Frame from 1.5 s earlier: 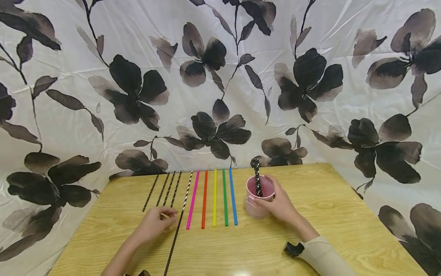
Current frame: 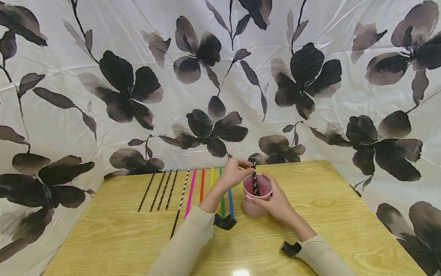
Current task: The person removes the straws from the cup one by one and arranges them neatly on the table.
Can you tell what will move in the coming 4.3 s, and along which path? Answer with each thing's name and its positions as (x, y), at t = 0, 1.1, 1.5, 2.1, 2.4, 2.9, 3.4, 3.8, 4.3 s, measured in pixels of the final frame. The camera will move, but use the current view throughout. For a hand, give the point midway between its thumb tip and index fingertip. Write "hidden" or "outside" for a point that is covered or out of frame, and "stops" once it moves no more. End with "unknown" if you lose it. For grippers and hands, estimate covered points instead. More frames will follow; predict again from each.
black straw with small dots: hidden (258, 179) (253, 179) (243, 168) (237, 166) (205, 176) (174, 197) (153, 227) (151, 244)
left hand: (247, 168) (255, 170) (247, 168) (231, 153) (218, 142) (194, 150) (170, 175) (155, 201) (154, 218)

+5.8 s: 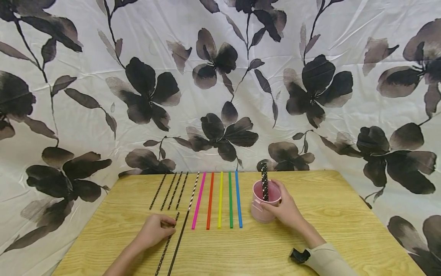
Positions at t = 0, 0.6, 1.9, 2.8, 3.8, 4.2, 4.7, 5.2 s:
black straw with small dots: (167, 244) (168, 243) (171, 242) (171, 241) (177, 233) (181, 228) stops
left hand: (171, 225) (173, 226) (175, 224) (173, 217) (233, 176) (251, 172) (258, 174) (254, 165)

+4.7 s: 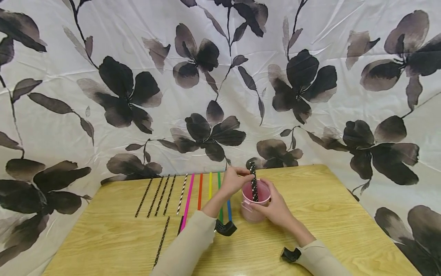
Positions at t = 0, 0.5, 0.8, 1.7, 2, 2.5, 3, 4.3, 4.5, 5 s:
black straw with silver bands: (252, 182) (249, 179) (245, 171) (184, 185) (168, 204) (146, 232) (140, 251) (142, 255) (143, 256) (145, 255)
left hand: (246, 173) (242, 165) (234, 156) (183, 165) (170, 180) (152, 206) (148, 224) (150, 231) stops

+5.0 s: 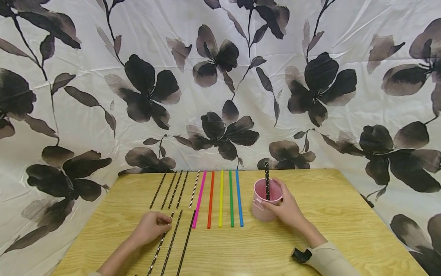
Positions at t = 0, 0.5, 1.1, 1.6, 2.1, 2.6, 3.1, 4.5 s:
black straw with sparse silver spots: hidden hidden hidden (267, 181) (267, 181) (267, 181) (268, 181) (217, 141)
left hand: (167, 223) (169, 221) (167, 217) (169, 188) (228, 173) (255, 171) (260, 171) (209, 123)

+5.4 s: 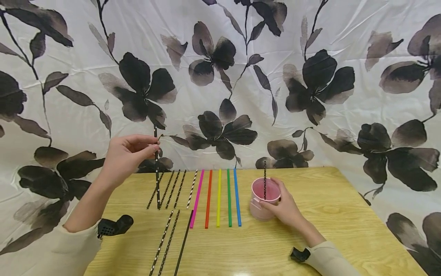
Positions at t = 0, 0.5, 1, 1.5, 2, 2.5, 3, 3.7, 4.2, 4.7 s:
black straw with sparse silver spots: (157, 169) (150, 191) (150, 207) (151, 222) (149, 235) (150, 242) stops
left hand: (153, 145) (148, 165) (150, 182) (154, 197) (155, 207) (155, 215) (156, 219) stops

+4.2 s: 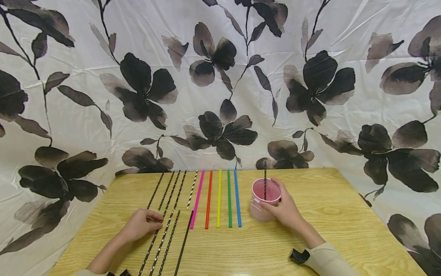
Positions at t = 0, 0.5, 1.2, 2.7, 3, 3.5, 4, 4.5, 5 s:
black straw with sparse silver spots: (152, 242) (153, 242) (153, 243) (163, 241) stops
black straw with fine pattern: (265, 181) (265, 181) (265, 181) (265, 181) (265, 181) (267, 179) (253, 159) (213, 144) (176, 166)
left hand: (159, 221) (159, 220) (158, 219) (248, 171) (257, 172) (260, 171) (244, 145) (204, 127) (173, 147)

